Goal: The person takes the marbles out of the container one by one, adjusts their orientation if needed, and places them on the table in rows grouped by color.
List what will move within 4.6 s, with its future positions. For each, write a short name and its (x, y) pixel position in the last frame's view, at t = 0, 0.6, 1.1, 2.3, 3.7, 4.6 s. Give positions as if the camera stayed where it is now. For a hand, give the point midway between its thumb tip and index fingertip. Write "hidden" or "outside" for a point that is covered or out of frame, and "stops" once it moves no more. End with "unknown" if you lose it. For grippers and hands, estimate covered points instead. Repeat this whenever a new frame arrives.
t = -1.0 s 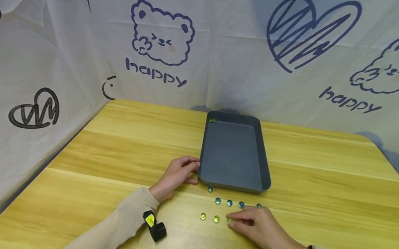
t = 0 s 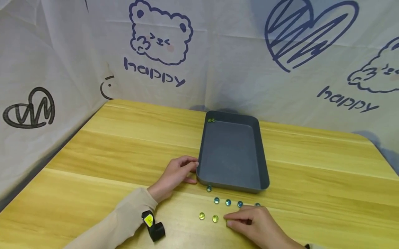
right hand: (222, 215) (223, 216) (224, 215) (235, 142) (212, 121) (208, 122)

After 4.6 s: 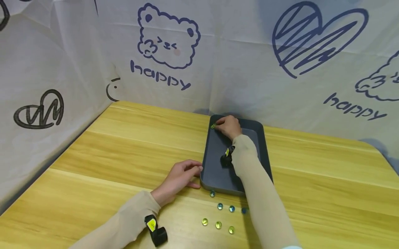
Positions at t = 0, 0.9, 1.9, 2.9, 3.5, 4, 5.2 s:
yellow glass marble: hidden (216, 129) (224, 118) (238, 158) (243, 185) (249, 199) (250, 228)
right hand: (213, 125) (214, 128) (221, 118) (233, 157) (238, 182) (243, 194) (246, 219)

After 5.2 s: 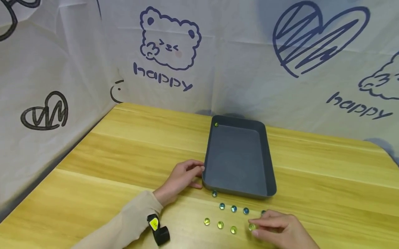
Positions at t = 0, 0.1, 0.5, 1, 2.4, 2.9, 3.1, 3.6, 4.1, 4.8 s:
right hand: (247, 219) (247, 220) (244, 225) (243, 228) (244, 229) (244, 230) (245, 228) (253, 220) (258, 188) (265, 125)

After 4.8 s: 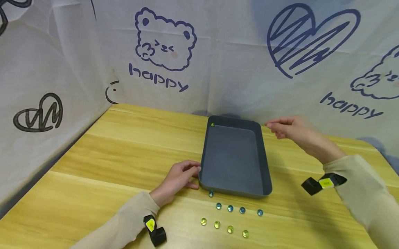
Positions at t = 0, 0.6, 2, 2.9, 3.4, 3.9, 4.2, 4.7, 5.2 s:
yellow glass marble: (213, 125) (213, 125) (211, 125) (215, 116) (232, 106) (238, 127) (245, 143) (246, 164) (259, 187)
right hand: (260, 125) (246, 110) (210, 125) (214, 117) (228, 108) (235, 128) (241, 142) (242, 162) (255, 184)

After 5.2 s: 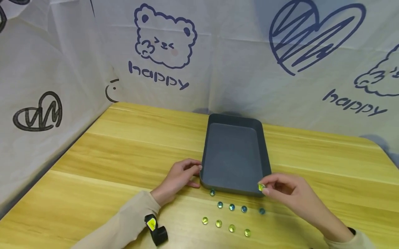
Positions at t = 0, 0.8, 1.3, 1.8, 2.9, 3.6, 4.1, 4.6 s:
yellow glass marble: (261, 187) (268, 221) (266, 225) (266, 230) (267, 233) stops
right hand: (257, 184) (265, 215) (262, 219) (262, 225) (262, 227) stops

